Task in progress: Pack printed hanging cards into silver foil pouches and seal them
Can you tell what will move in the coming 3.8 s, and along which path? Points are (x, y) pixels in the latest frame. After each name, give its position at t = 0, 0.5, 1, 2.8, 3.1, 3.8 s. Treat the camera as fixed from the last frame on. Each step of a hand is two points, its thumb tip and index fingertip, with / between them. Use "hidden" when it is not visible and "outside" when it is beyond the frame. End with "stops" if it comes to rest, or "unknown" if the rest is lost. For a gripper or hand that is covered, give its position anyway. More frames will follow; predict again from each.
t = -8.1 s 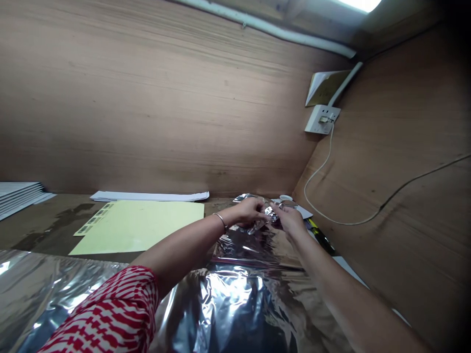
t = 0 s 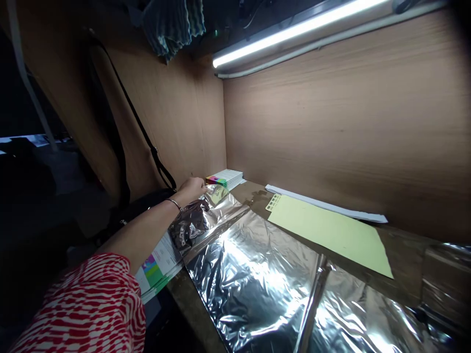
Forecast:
silver foil pouch with barcode sticker: (258, 279) outside outside outside outside outside
left hand: (209, 190)/(204, 191) (342, 247)/(341, 272) outside/(447, 343) unknown

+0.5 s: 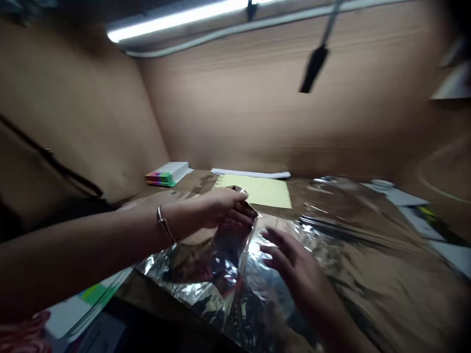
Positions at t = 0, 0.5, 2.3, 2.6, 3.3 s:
silver foil pouch with barcode sticker: (235, 265) (314, 288) (316, 273) (322, 269) (335, 287)
left hand: (251, 198)/(251, 214) (297, 256)/(302, 230) outside/(453, 313) outside/(455, 313) outside

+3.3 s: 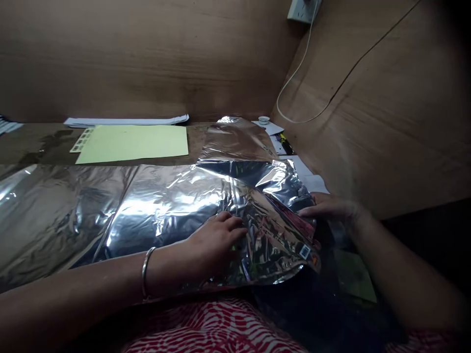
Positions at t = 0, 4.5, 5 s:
silver foil pouch with barcode sticker: (199, 216) (212, 220) (209, 222)
left hand: (243, 246)/(252, 231) (157, 234)/(171, 217) (149, 222)/(160, 222)
right hand: (303, 213)/(297, 208) (284, 271)/(269, 256) (272, 225)/(260, 207)

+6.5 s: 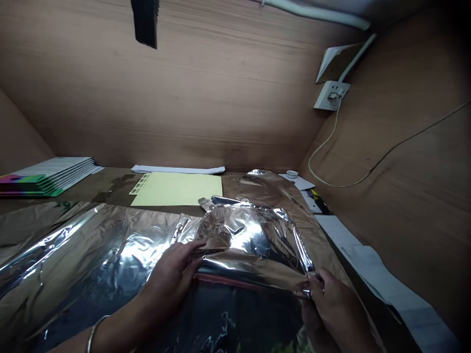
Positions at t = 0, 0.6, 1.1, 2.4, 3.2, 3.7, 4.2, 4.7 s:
silver foil pouch with barcode sticker: (250, 245) (251, 247) (250, 248) (251, 251) (230, 280) (238, 290) (232, 307) (232, 272)
right hand: (312, 273)/(310, 283) (310, 273)/(310, 281) (291, 238)/(290, 224) (262, 306)/(264, 269) (282, 334)/(267, 318) (294, 324)/(277, 305) (294, 336)/(279, 320) (285, 306)/(288, 320)

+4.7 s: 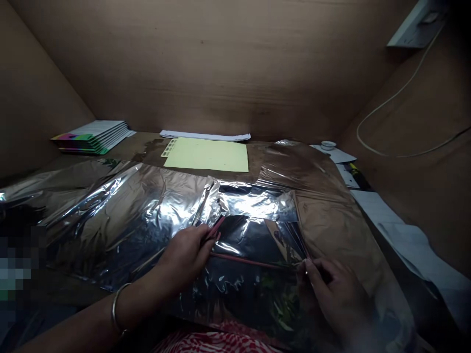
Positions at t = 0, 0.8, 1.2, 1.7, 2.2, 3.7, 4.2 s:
silver foil pouch with barcode sticker: (258, 227) (252, 225) (250, 223) (252, 223) (253, 222) (245, 204) (249, 203)
left hand: (213, 240)/(214, 241) (226, 267)/(242, 228) (212, 252)/(227, 220) (214, 251)/(228, 221) (214, 245)/(228, 220) (261, 210)/(262, 192) (243, 204)/(244, 188)
right hand: (308, 260)/(308, 272) (297, 279)/(292, 237) (300, 269)/(290, 231) (308, 275)/(289, 233) (304, 262)/(293, 230) (273, 205)/(275, 188) (264, 207)/(273, 190)

